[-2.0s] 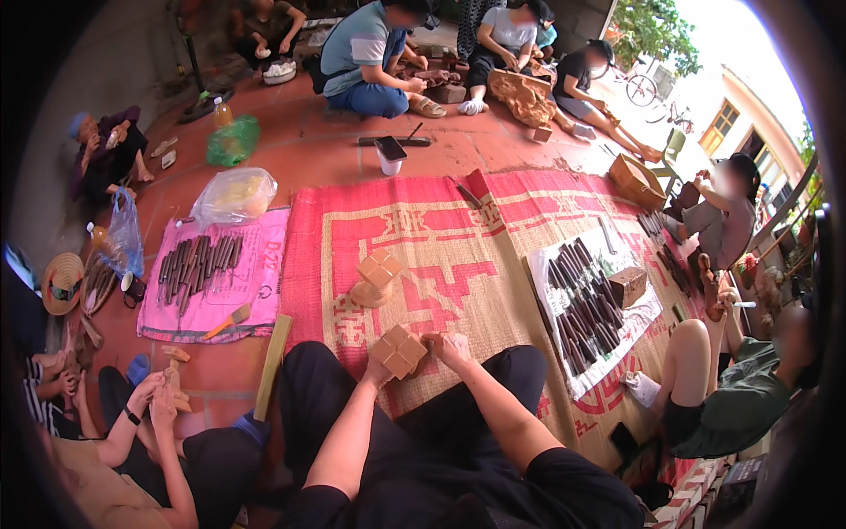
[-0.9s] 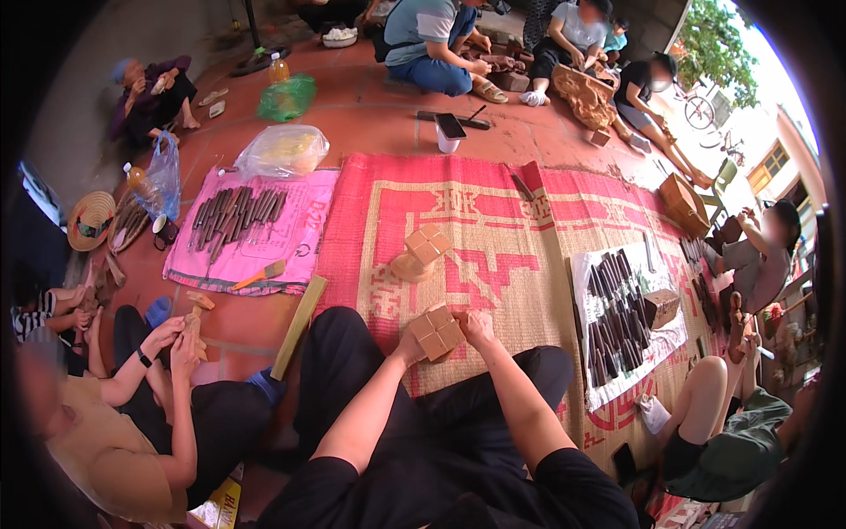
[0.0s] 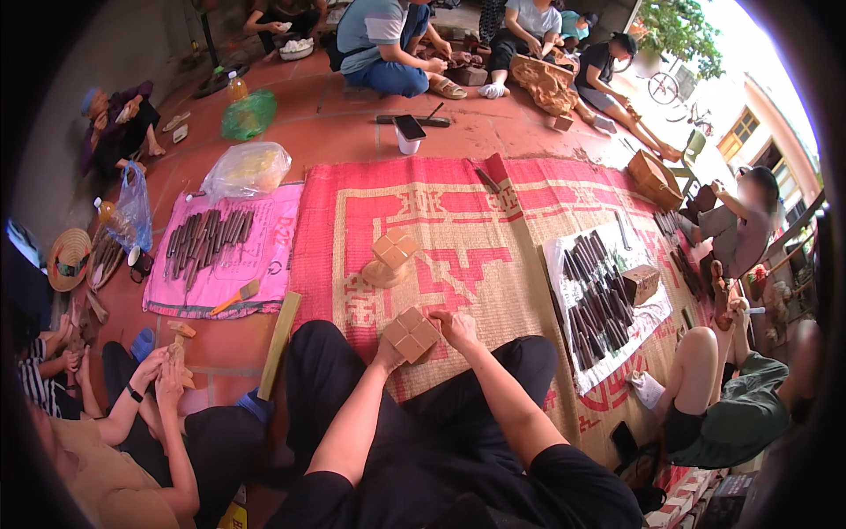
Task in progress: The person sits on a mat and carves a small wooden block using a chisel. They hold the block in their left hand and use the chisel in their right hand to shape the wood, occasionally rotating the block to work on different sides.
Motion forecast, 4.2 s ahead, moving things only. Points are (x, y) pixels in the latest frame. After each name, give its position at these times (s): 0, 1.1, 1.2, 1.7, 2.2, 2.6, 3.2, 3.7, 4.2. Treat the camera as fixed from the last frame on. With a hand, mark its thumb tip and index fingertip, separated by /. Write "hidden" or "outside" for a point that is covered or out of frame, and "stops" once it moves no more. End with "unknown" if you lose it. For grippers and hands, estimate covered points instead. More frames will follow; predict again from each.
left hand: (426, 342)/(416, 311) (421, 338)/(416, 320) (421, 337)/(415, 318) (420, 334)/(413, 315) (421, 334)/(414, 318) (421, 334)/(412, 315) (414, 326)/(406, 314) stops
right hand: (437, 320)/(432, 313) (445, 333)/(439, 322) (443, 330)/(437, 316) (445, 327)/(439, 312) (442, 333)/(438, 319) (440, 338)/(439, 327) (434, 338)/(432, 316) (440, 339)/(439, 318) (443, 338)/(441, 317)

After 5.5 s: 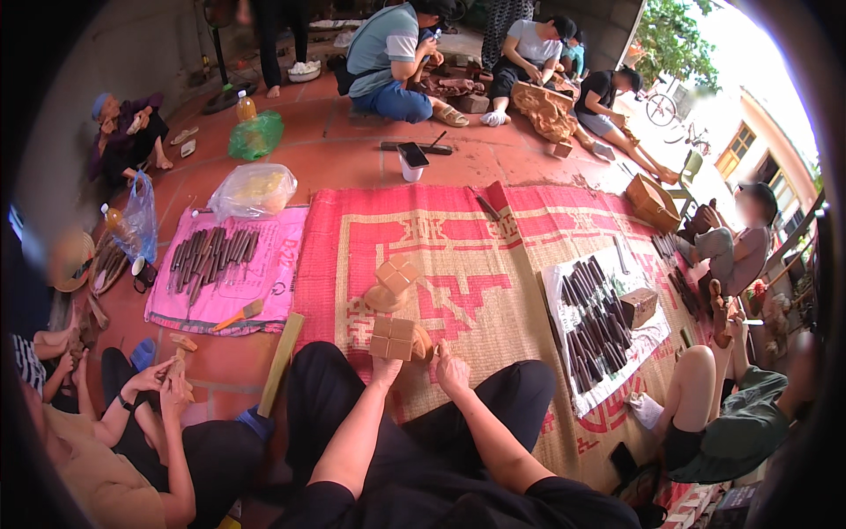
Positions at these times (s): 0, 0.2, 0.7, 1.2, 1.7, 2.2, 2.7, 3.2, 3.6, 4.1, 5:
wooden carving with square grooved base: (397, 339) (398, 338) (408, 338) (404, 337) (394, 335) (402, 336) (402, 336) (411, 343) stops
small carving tool: (435, 356) (428, 350) (438, 358) (438, 357) (435, 351) (433, 348) (431, 349) (437, 353) (439, 358) (436, 347) (437, 334)
left hand: (410, 343)/(403, 335) (409, 342)/(402, 333) (412, 342)/(404, 335) (412, 341)/(405, 333) (405, 338)/(402, 335) (412, 343)/(403, 333) (412, 343)/(404, 333) (416, 349)/(409, 337) (419, 354)/(413, 340) stops

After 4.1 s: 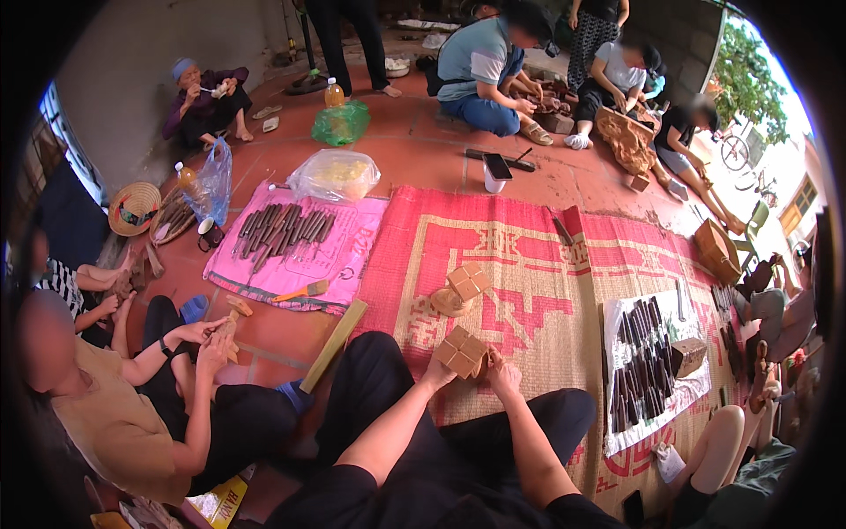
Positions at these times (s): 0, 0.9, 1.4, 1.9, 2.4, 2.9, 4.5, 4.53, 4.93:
wooden carving with square grooved base: (463, 353) (469, 354) (469, 358) (474, 361) (472, 362) (468, 359) (480, 334) (481, 337) (472, 347)
left hand: (470, 361)/(464, 342) (474, 364)/(471, 348) (475, 367)/(472, 351) (475, 369)/(473, 351) (474, 368)/(472, 350) (474, 369)/(470, 350) (482, 348)/(466, 326) (482, 349)/(467, 325) (467, 366)/(459, 336)
right hand: (494, 362)/(491, 343) (493, 358)/(488, 345) (487, 358)/(482, 344) (493, 363)/(486, 350) (494, 366)/(488, 352) (491, 369)/(488, 355) (496, 377)/(495, 361) stops

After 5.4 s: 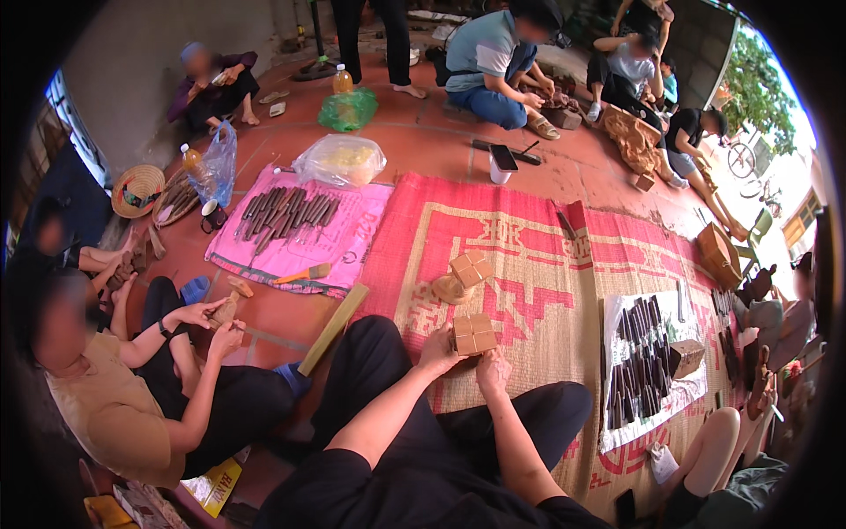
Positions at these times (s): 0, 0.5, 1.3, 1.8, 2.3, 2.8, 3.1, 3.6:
wooden carving with square grooved base: (473, 336) (471, 338) (473, 339) (473, 338) (470, 341) (467, 353) stops
pale yellow piece of fruit: hidden hidden hidden hidden hidden hidden outside (387, 39)
left hand: (469, 355)/(459, 330) (469, 354)/(461, 335) (437, 339)/(443, 333) (386, 316)/(400, 310) (415, 527)/(438, 514) outside outside (385, 45)/(396, 48)

